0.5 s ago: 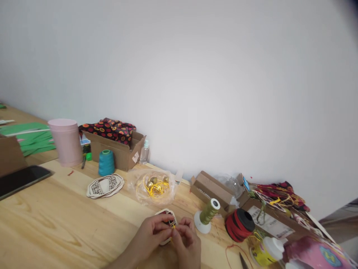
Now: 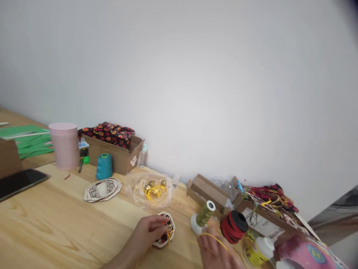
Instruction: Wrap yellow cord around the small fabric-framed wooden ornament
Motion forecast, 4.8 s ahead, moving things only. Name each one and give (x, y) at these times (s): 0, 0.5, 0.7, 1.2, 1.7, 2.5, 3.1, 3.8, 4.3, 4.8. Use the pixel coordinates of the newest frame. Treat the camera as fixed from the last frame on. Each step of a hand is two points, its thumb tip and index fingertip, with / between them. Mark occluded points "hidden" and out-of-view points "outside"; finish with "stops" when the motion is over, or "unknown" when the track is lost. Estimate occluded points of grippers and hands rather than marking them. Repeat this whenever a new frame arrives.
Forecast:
wooden ornament with red-black fabric: (164, 229) (165, 230) (163, 230) (164, 231) (165, 230) (168, 226) stops
length of yellow cord: (169, 236) (170, 235) (171, 231) (172, 230) (175, 229) (174, 225) (174, 228) (178, 231) (175, 233) (175, 232)
left hand: (169, 227)/(170, 222) (169, 227)/(170, 223) (168, 226)/(169, 222) (169, 226)/(172, 223) (175, 228)/(174, 233) (176, 229)/(177, 233) (175, 228)/(174, 235) (177, 232)/(177, 236) (174, 231)/(178, 230) (176, 231)/(176, 238)
right hand: (209, 241)/(202, 240) (168, 245)/(177, 226) (167, 235)/(169, 234) (173, 223)/(168, 230) (176, 223)/(172, 226) (177, 223)/(173, 227) (183, 220)/(177, 226) (187, 222)/(185, 217) (168, 241)/(171, 223) (178, 225)/(177, 234)

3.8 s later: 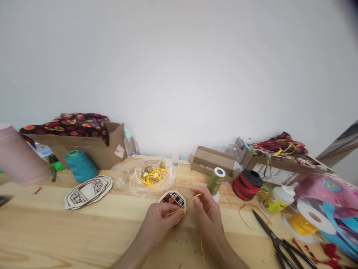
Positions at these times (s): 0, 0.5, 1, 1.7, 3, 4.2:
wooden ornament with red-black fabric: (172, 206) (172, 205) (171, 206) (172, 206) (166, 210) (167, 207)
length of yellow cord: (186, 210) (183, 214) (183, 212) (183, 211) (180, 212) (176, 213)
left hand: (185, 212)/(187, 215) (182, 211)/(186, 209) (183, 211)/(186, 217) (182, 211)/(186, 208) (180, 208)/(187, 203) (178, 207)/(179, 209)
right hand: (193, 199)/(190, 194) (176, 225)/(175, 204) (185, 204)/(186, 214) (186, 204)/(188, 214) (185, 200)/(188, 209) (175, 206)/(176, 208)

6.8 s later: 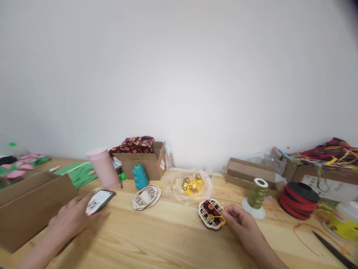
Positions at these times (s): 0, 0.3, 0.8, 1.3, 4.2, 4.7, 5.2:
wooden ornament with red-black fabric: (211, 214) (211, 214) (215, 207) (214, 206) hidden (215, 205) (215, 206)

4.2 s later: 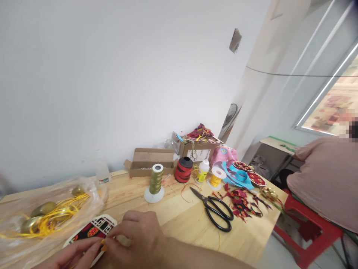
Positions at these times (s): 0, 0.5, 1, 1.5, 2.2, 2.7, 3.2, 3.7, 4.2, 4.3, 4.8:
wooden ornament with red-black fabric: hidden (94, 237) (89, 243) stops
right hand: (108, 242)/(107, 238) (111, 238)/(108, 238) (112, 239)/(108, 248) (113, 236)/(111, 246) (114, 234)/(112, 243) (117, 230)/(115, 240) (115, 232)/(113, 242) (115, 234)/(112, 243) (115, 234)/(112, 242) (112, 241)/(110, 246) (113, 239)/(112, 254)

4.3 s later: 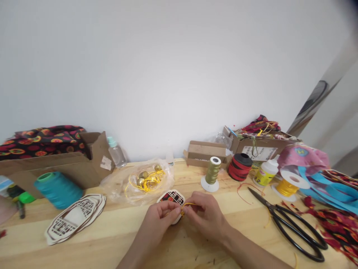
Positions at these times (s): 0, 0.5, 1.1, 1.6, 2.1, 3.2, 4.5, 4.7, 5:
wooden ornament with red-black fabric: (171, 203) (172, 202) (172, 204) (172, 204) (172, 203) (171, 205) (168, 214) (168, 214) (173, 214)
length of yellow cord: (183, 210) (184, 210) (182, 211) (182, 211) (183, 212) (183, 217) (176, 217) stops
left hand: (182, 208)/(184, 211) (184, 209)/(183, 212) (183, 207)/(183, 210) (184, 209)/(184, 212) (184, 210)/(184, 211) (184, 214)/(184, 219) unknown
right hand: (186, 206)/(184, 210) (186, 205)/(186, 216) (185, 204)/(183, 212) (186, 205)/(184, 213) (186, 204)/(184, 212) (186, 206)/(186, 216) (182, 209)/(183, 220) stops

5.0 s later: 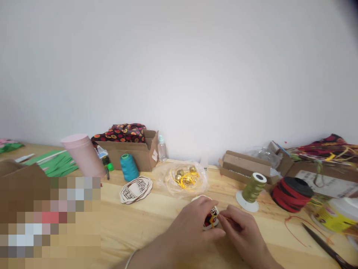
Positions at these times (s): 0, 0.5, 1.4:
wooden ornament with red-black fabric: (208, 214) (203, 205) (202, 205)
left hand: (225, 236)/(224, 208) (212, 218)/(220, 215) (209, 214)/(214, 220)

